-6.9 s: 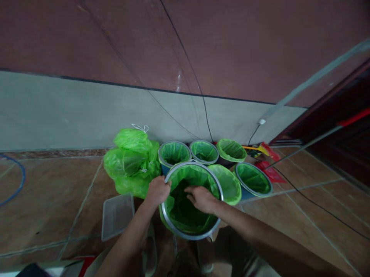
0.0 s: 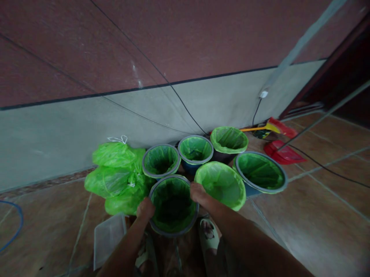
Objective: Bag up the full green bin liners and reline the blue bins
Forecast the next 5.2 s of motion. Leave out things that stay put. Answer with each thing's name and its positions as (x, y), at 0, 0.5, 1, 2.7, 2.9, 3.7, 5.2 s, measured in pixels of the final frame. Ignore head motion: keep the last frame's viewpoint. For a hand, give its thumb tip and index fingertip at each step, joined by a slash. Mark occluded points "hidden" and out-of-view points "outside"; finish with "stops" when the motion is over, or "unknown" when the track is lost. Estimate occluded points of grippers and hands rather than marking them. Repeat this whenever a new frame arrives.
left hand: (150, 205)/(151, 205) (183, 184)/(182, 177) (194, 165)/(197, 162) (193, 161)/(196, 163) (193, 162)/(197, 164) (192, 163)/(196, 164) (155, 178)/(157, 179)

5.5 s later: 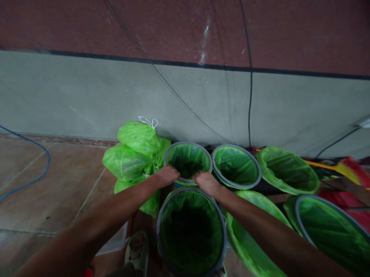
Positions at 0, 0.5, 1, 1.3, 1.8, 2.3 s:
left hand: (175, 177)/(175, 179) (176, 177)/(176, 179) (175, 179)/(175, 180) (171, 198)/(169, 191) (162, 213)/(162, 203) (162, 210)/(161, 201)
right hand: (197, 182)/(196, 183) (198, 182)/(197, 183) (199, 183)/(196, 183) (203, 221)/(197, 219) (220, 213)/(217, 210) (221, 217)/(219, 211)

